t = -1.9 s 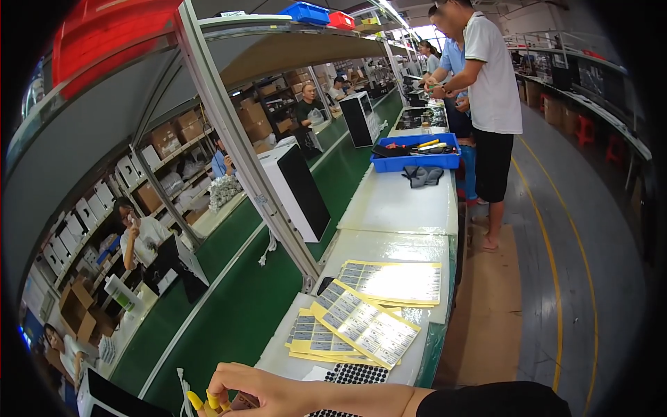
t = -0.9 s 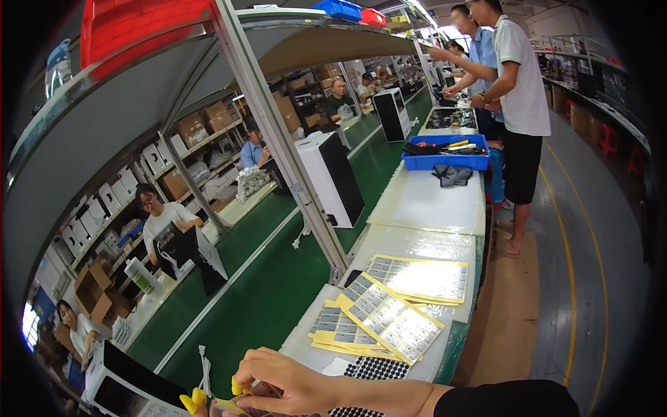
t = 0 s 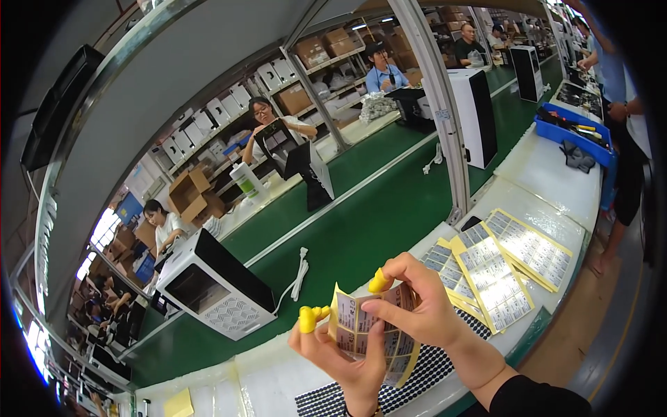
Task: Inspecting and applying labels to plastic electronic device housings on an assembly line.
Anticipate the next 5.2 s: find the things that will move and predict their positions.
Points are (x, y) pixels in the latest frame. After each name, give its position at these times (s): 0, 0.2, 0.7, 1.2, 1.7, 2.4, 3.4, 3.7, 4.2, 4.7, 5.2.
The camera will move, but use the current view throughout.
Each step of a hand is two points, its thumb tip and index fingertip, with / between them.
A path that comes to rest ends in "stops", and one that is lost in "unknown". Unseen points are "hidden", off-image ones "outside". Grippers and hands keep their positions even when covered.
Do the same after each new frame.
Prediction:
yellow-backed sheet of silver labels: (377, 336) (373, 334) (392, 340) (393, 344) (395, 350) (401, 349) (396, 346) (392, 345) (370, 314) (372, 318) (356, 332)
left hand: (378, 324)/(300, 315) (363, 321)/(309, 309) (376, 327)/(353, 302) (347, 336)/(357, 303) (360, 344)/(367, 309) (359, 339)/(367, 305) (370, 340)/(359, 301) (390, 338)/(364, 309) (364, 320)/(346, 306) unknown
right hand: (369, 310)/(380, 284) (379, 313)/(380, 286) (372, 330)/(375, 285) (369, 341)/(371, 294) (374, 344)/(374, 301) (379, 343)/(377, 299) (387, 341)/(389, 301) (388, 332)/(398, 295) (364, 336)/(384, 317) (373, 331)/(373, 318) (372, 324)/(379, 315)

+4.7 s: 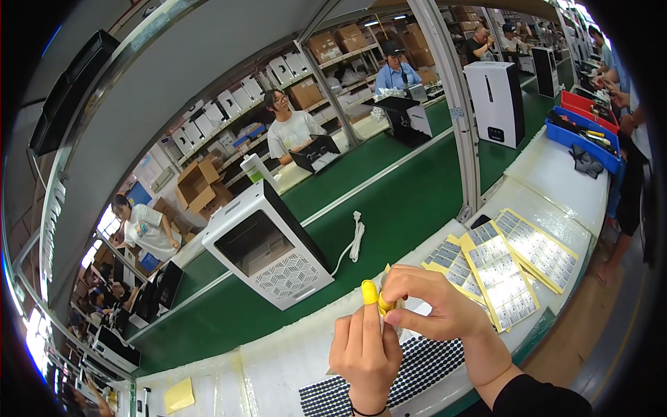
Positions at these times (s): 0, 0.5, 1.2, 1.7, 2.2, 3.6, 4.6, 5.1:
yellow-backed sheet of silver labels: (386, 308) (368, 322) (357, 302) (388, 340) (391, 317) (387, 320) (385, 330) (377, 323)
right hand: (387, 321)/(387, 307) (385, 313)/(392, 304) (362, 353)/(372, 349) (391, 312)/(393, 309) (378, 313)/(382, 305) (383, 334)/(393, 302) (376, 346)/(394, 314) (384, 343)/(399, 315)

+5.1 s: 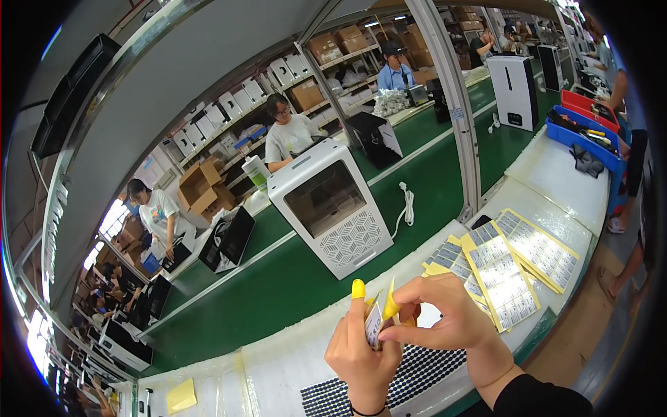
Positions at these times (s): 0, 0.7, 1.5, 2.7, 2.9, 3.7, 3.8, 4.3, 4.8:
yellow-backed sheet of silver labels: (377, 323) (385, 320) (388, 315) (379, 314) (373, 315) (361, 312) (372, 342) (386, 305) (396, 287)
left hand: (388, 319)/(358, 294) (399, 312)/(365, 289) (387, 318)/(367, 287) (377, 321)/(362, 290) (377, 318)/(359, 292) (356, 316)/(350, 300) (348, 327)/(347, 304) (359, 313)/(335, 305) (367, 322)/(358, 320)
right hand: (384, 343)/(399, 315) (389, 334)/(398, 319) (407, 321)/(405, 310) (392, 327)/(394, 309) (384, 329)/(382, 303) (368, 344)/(380, 315) (382, 312)/(394, 277) (381, 313)/(382, 304) (377, 323)/(380, 314)

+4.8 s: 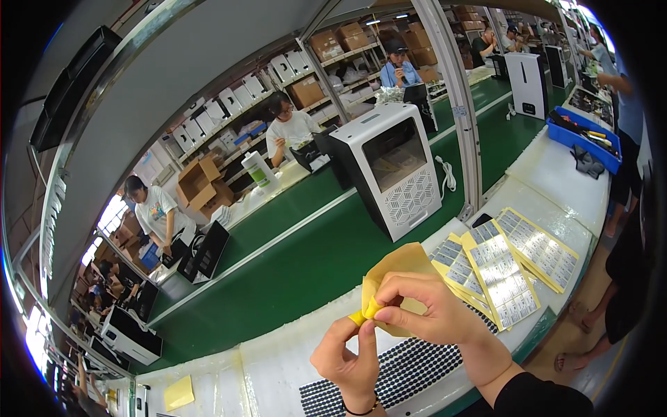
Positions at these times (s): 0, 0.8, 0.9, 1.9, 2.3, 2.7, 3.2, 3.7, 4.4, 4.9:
yellow-backed sheet of silver labels: (396, 284) (390, 286) (390, 286) (386, 325) (377, 317) (350, 323) (324, 327) (349, 301) (367, 286) (366, 268)
left hand: (367, 320)/(357, 318) (373, 331)/(358, 327) (374, 330)/(353, 326) (400, 318)/(380, 286) (395, 311)/(372, 287) (361, 309)/(342, 288) (313, 314)/(282, 297) (315, 314)/(268, 295) (364, 338)/(363, 326) (367, 316)/(372, 312)
right hand: (377, 320)/(380, 311) (381, 335)/(382, 324) (380, 333)/(383, 323) (383, 308)/(387, 290) (377, 332)/(374, 297) (367, 326)/(361, 294) (351, 330)/(348, 307) (371, 294)/(370, 287) (415, 270)/(416, 273) (384, 292)/(390, 275)

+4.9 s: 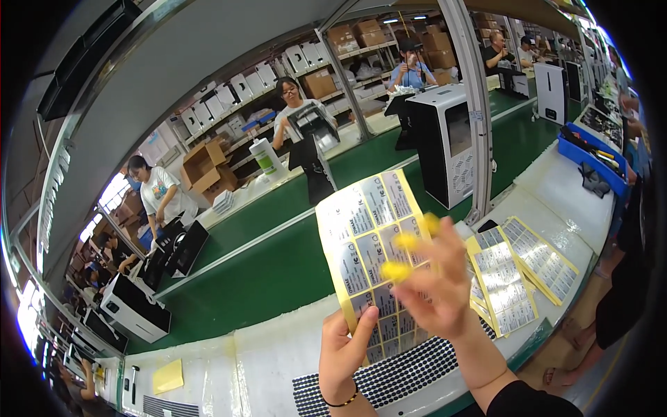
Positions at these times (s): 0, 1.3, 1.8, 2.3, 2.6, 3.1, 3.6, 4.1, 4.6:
yellow-backed sheet of silver labels: (375, 261) (382, 319) (363, 277) (350, 278) (358, 274) (366, 277) (377, 276) (384, 277) (394, 279)
left hand: (372, 310)/(377, 308) (368, 324)/(370, 318) (383, 301)/(380, 291) (374, 302)/(376, 290) (373, 304)/(374, 294) (391, 301)/(397, 289) (385, 300)/(392, 291) (395, 302)/(394, 292) (398, 302)/(400, 290)
right hand: (394, 287)/(403, 269) (412, 288)/(417, 275) (385, 305)/(394, 294) (389, 300)/(388, 298) (381, 303)/(385, 297) (404, 279)/(401, 294) (421, 266)/(406, 291) (425, 263)/(404, 286) (448, 237)/(431, 269)

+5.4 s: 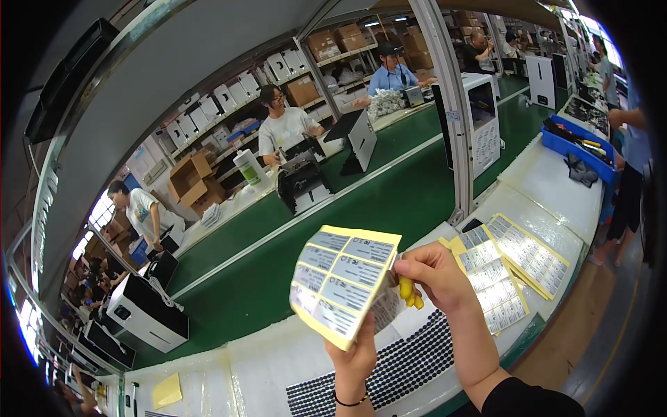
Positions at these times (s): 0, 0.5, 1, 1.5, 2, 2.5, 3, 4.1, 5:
yellow-backed sheet of silver labels: (346, 286) (354, 292) (349, 280) (358, 312) (372, 322) (389, 334) (394, 334) (388, 289) (387, 292)
left hand: (368, 317)/(359, 303) (320, 305)/(324, 292) (341, 314)/(345, 303) (357, 311)/(359, 301) (348, 316)/(331, 311) (349, 317)/(344, 312) (342, 319)/(357, 308) (344, 308)/(307, 290) (375, 310)/(303, 291)
right hand: (397, 260)/(397, 288) (382, 269)/(385, 259) (393, 264)/(394, 261) (367, 305)/(371, 292) (375, 310)/(381, 299) (392, 309)/(402, 302) (406, 299)/(410, 296) (420, 240)/(415, 239) (411, 256)/(413, 251)

